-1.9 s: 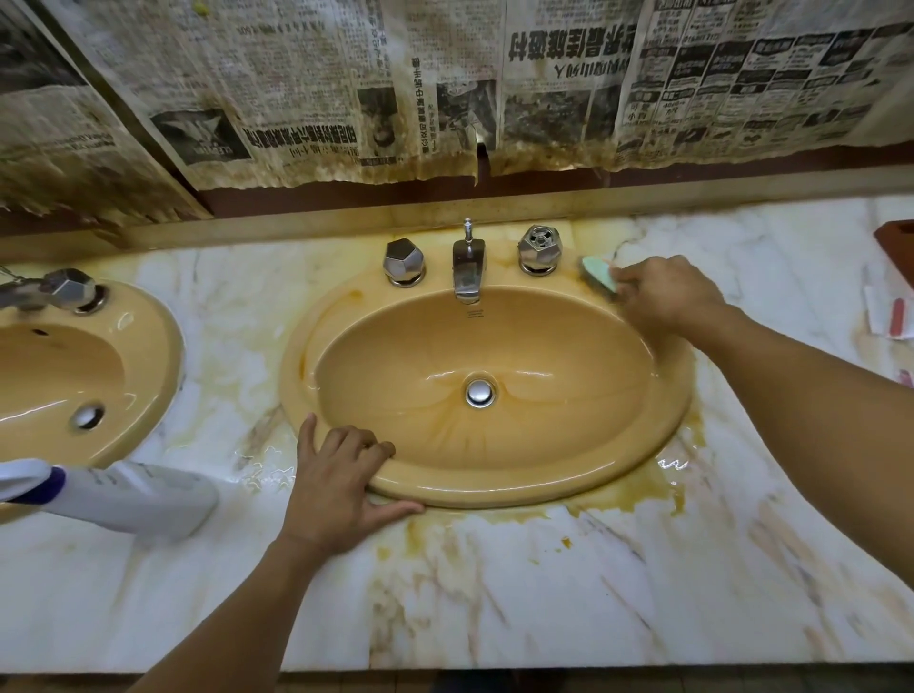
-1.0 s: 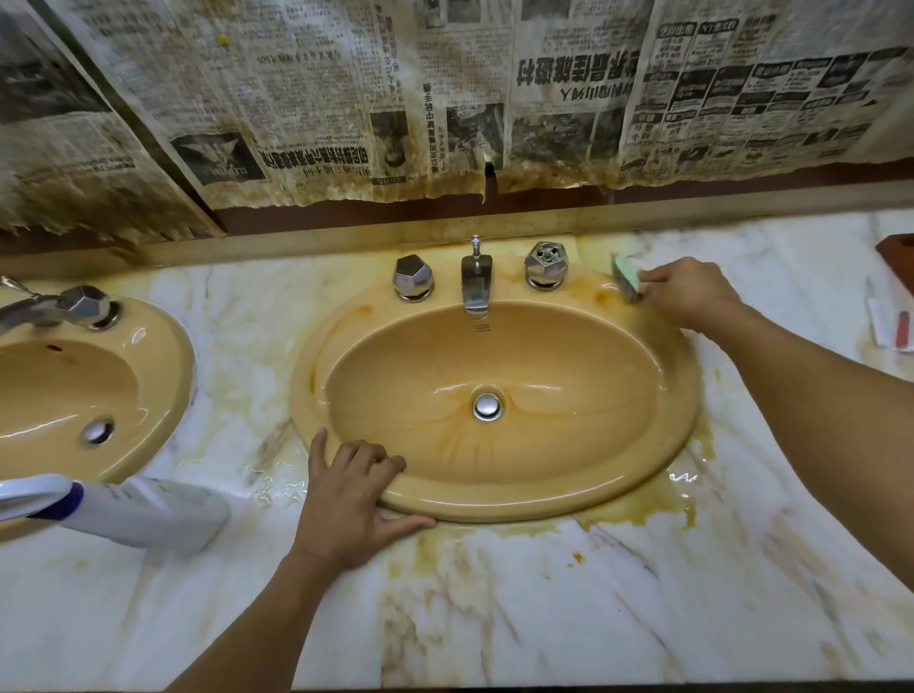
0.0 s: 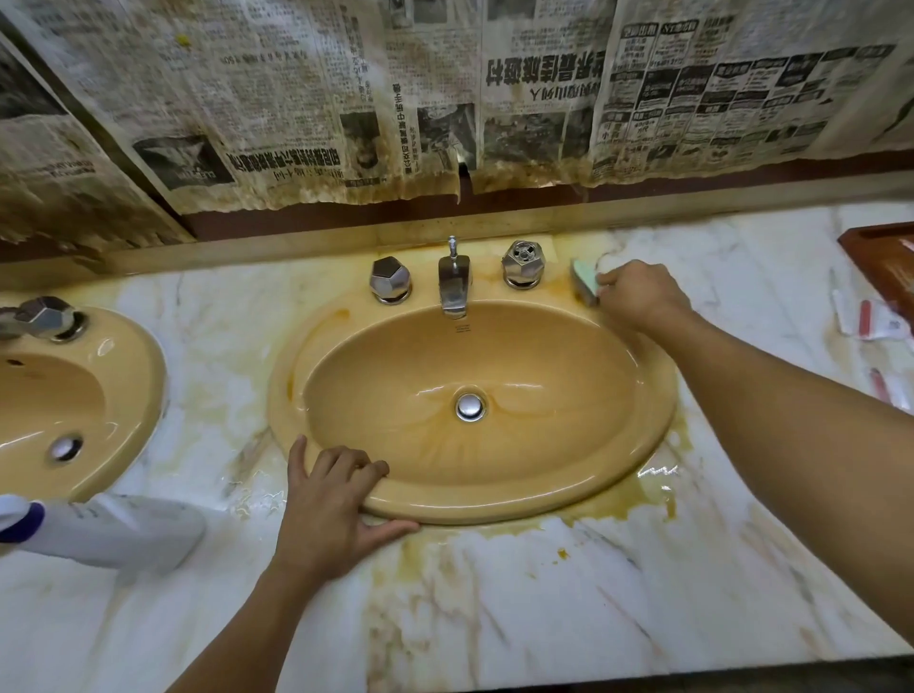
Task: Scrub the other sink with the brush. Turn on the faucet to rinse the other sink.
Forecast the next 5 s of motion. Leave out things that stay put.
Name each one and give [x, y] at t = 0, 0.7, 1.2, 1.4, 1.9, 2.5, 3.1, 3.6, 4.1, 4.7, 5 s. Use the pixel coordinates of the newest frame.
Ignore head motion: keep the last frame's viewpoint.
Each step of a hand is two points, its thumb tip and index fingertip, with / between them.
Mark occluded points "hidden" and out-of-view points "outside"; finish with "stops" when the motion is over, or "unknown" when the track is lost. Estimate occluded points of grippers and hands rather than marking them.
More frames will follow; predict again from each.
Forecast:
green scrub brush: [591, 283] [556, 290] [538, 323] [557, 403] [522, 492] [302, 513] [212, 498] stops
left hand: [419, 519]/[382, 476] [419, 522]/[383, 474] [415, 522]/[381, 474] [416, 527]/[373, 469] [311, 586]/[304, 545] [169, 626]/[158, 588] [166, 621]/[151, 578] [224, 591]/[226, 556] [372, 452]/[375, 447] stops
right hand: [603, 287]/[600, 283] [576, 298]/[565, 303] [559, 336]/[550, 331] [575, 428]/[566, 394] [565, 557]/[540, 504] [345, 561]/[306, 518] [253, 553]/[227, 515] [342, 480]/[326, 441] [518, 328]/[514, 292] [518, 282]/[506, 260] [516, 282]/[503, 257]

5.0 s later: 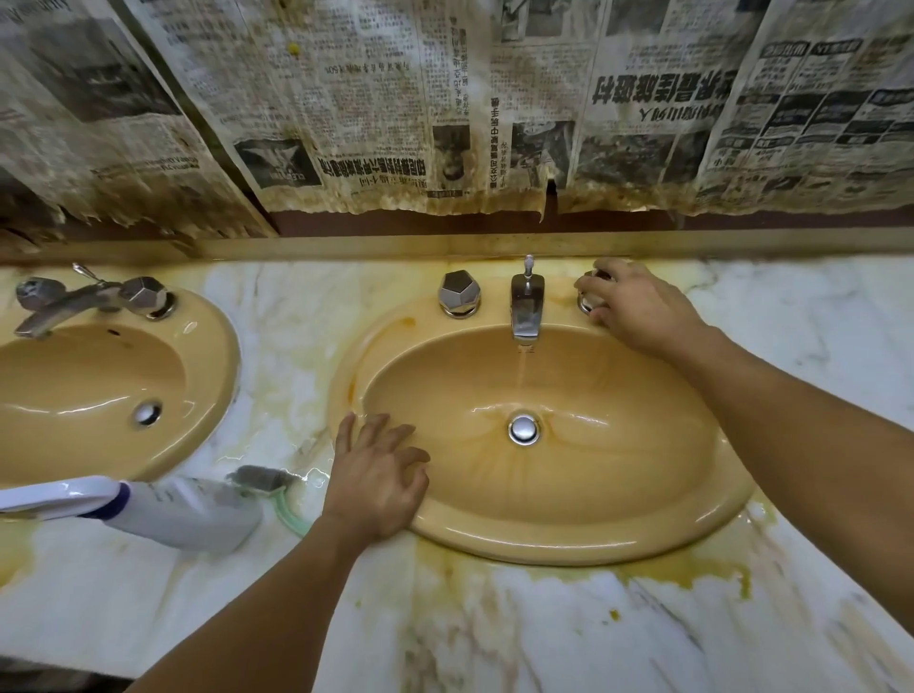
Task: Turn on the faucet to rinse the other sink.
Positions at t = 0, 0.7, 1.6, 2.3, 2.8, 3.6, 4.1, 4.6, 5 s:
left hand: [421, 468]/[424, 468] [420, 469]/[423, 469] [421, 459]/[427, 465] [493, 442]/[501, 402] [490, 450]/[507, 410] [489, 464]/[507, 424] [489, 469]/[511, 434] [463, 434]/[485, 399] [472, 463]/[495, 422]
right hand: [593, 311]/[581, 282] [602, 303]/[588, 282] [534, 365]/[522, 372] [534, 362]/[512, 371] [536, 368]/[516, 376] [547, 380]/[517, 385] [547, 379]/[517, 386] [561, 370]/[528, 378] [558, 384]/[526, 390]

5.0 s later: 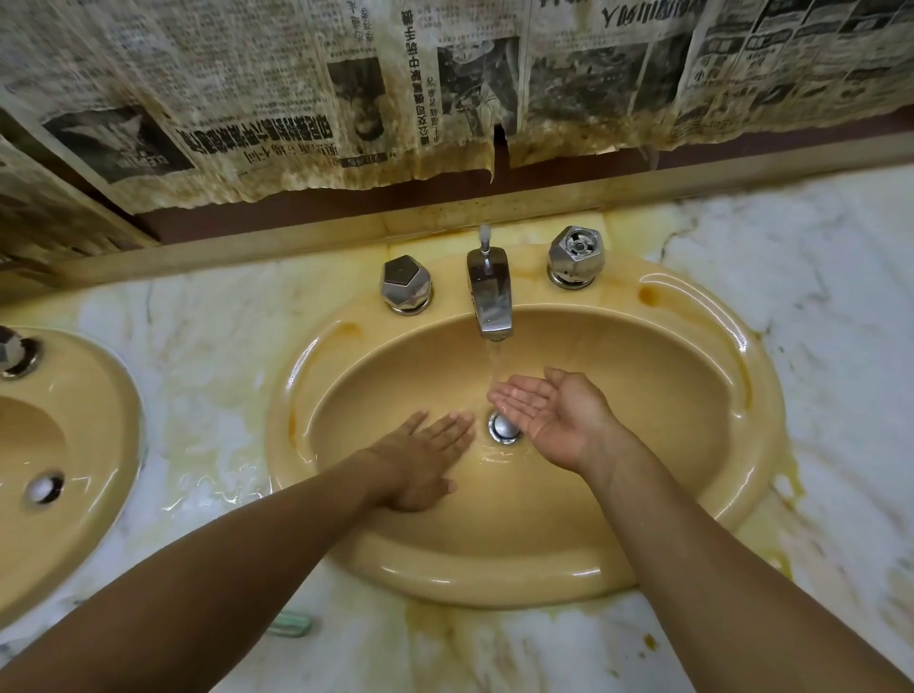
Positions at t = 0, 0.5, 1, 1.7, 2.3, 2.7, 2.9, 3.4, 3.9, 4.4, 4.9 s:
left hand: [455, 478]/[473, 425] [424, 434]/[448, 377] [383, 476]/[393, 425] [410, 460]/[418, 407] [393, 480]/[405, 436] [416, 494]/[427, 459] [451, 472]/[467, 422] [379, 469]/[403, 456] [385, 493]/[389, 469] [442, 523]/[441, 526] [402, 510]/[407, 511]
right hand: [540, 373]/[503, 386] [538, 375]/[504, 389] [546, 363]/[501, 377] [481, 351]/[450, 366] [446, 358]/[424, 377] [525, 366]/[502, 372] [522, 359]/[497, 364] [431, 392]/[413, 424] [510, 349]/[480, 361] [459, 439]/[451, 473] [531, 334]/[498, 343]

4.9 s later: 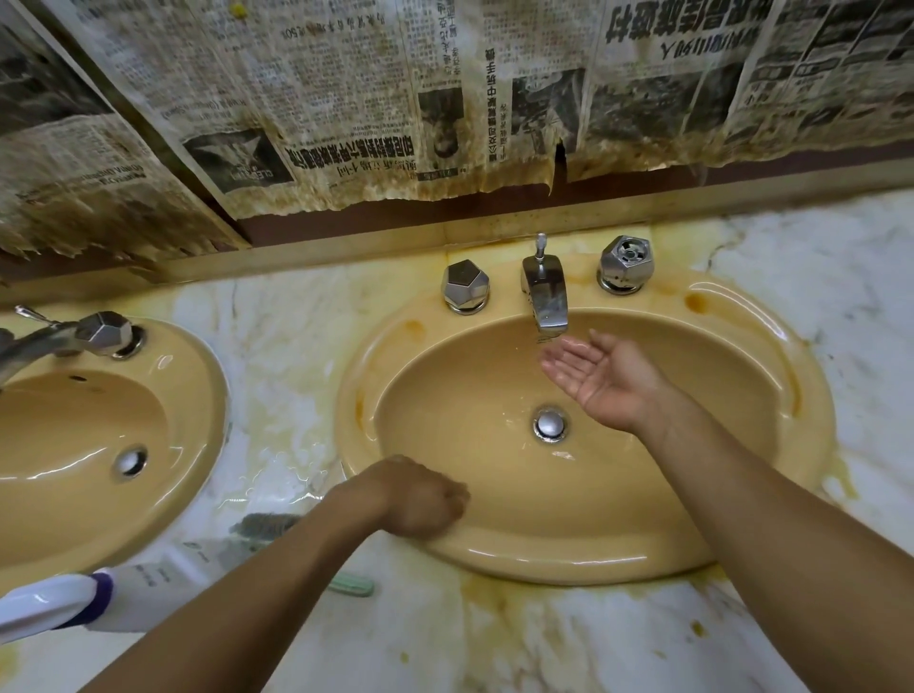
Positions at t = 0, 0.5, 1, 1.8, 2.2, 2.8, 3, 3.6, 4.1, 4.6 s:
left hand: [458, 491]/[459, 495] [532, 522]/[540, 517] [520, 444]/[533, 453] [576, 396]/[602, 416] [428, 429]/[455, 431] [446, 423]/[471, 433] [501, 384]/[530, 395] [598, 401]/[622, 438] [455, 417]/[478, 423] [461, 417]/[482, 423]
right hand: [582, 334]/[550, 342] [618, 420]/[608, 449] [683, 399]/[659, 410] [624, 442]/[616, 458] [577, 510]/[563, 501] [669, 487]/[662, 485] [663, 485]/[655, 484] [635, 499]/[629, 505] [602, 488]/[600, 440] [605, 474]/[603, 422]

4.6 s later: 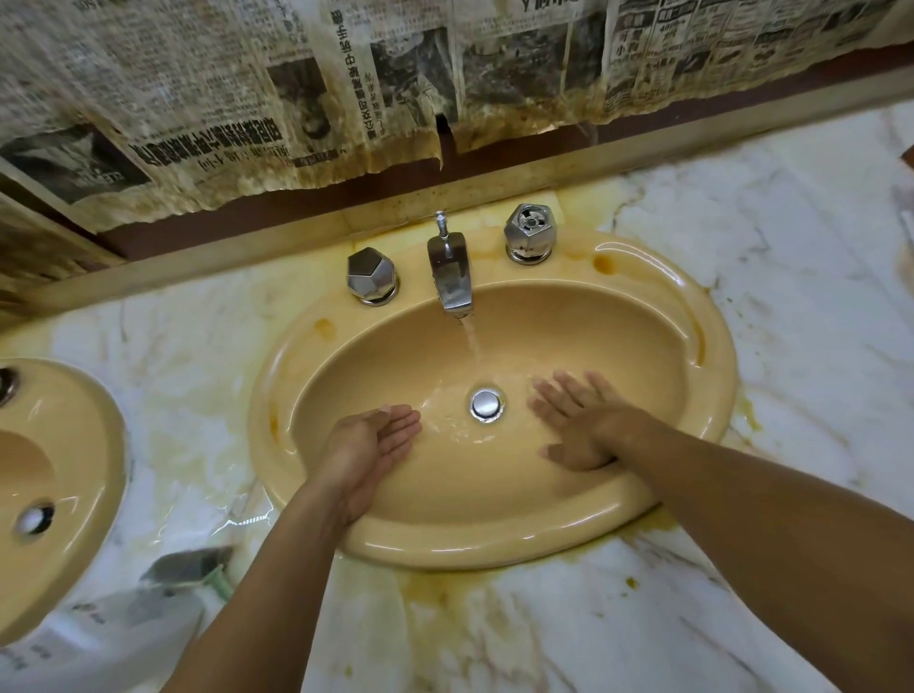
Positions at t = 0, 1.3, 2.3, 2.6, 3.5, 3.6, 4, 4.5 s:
left hand: [387, 412]/[411, 416] [475, 348]/[507, 366] [537, 324]/[571, 331] [500, 334]/[531, 345] [475, 332]/[499, 330] [477, 324]/[502, 329] [480, 319]/[512, 323] [479, 344]/[508, 346]
right hand: [540, 446]/[535, 394] [613, 475]/[619, 450] [600, 445]/[613, 467] [602, 433]/[594, 420] [641, 427]/[630, 402] [643, 407]/[625, 374] [641, 403]/[618, 367] [616, 389]/[591, 354]

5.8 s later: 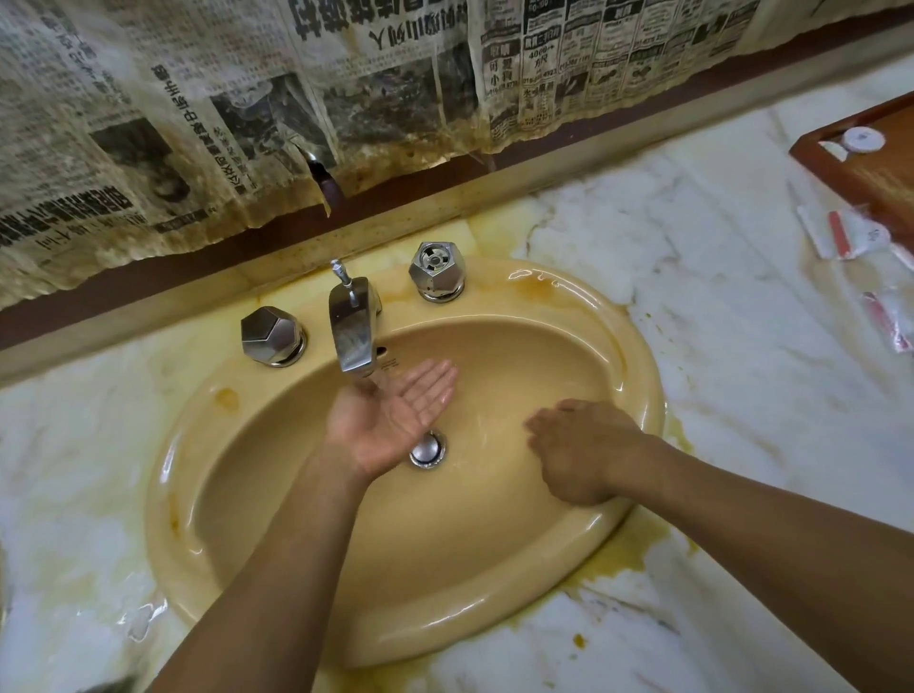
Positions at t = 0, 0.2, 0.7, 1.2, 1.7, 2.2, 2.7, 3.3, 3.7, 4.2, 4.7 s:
left hand: [395, 372]/[438, 367] [346, 368]/[368, 364] [298, 459]/[327, 404] [330, 470]/[333, 408] [373, 449]/[377, 399] [348, 430]/[364, 385] [382, 473]/[405, 425] [344, 376]/[396, 373] [321, 354]/[411, 374] [298, 366]/[381, 366] [321, 356]/[409, 367]
right hand: [544, 457]/[526, 434] [530, 436]/[506, 389] [505, 395]/[464, 369] [404, 354]/[373, 368] [437, 359]/[393, 383] [419, 337]/[371, 361] [465, 372]/[446, 391] [533, 416]/[484, 361] [507, 414]/[459, 371] [463, 406]/[420, 389] [473, 401]/[449, 379]

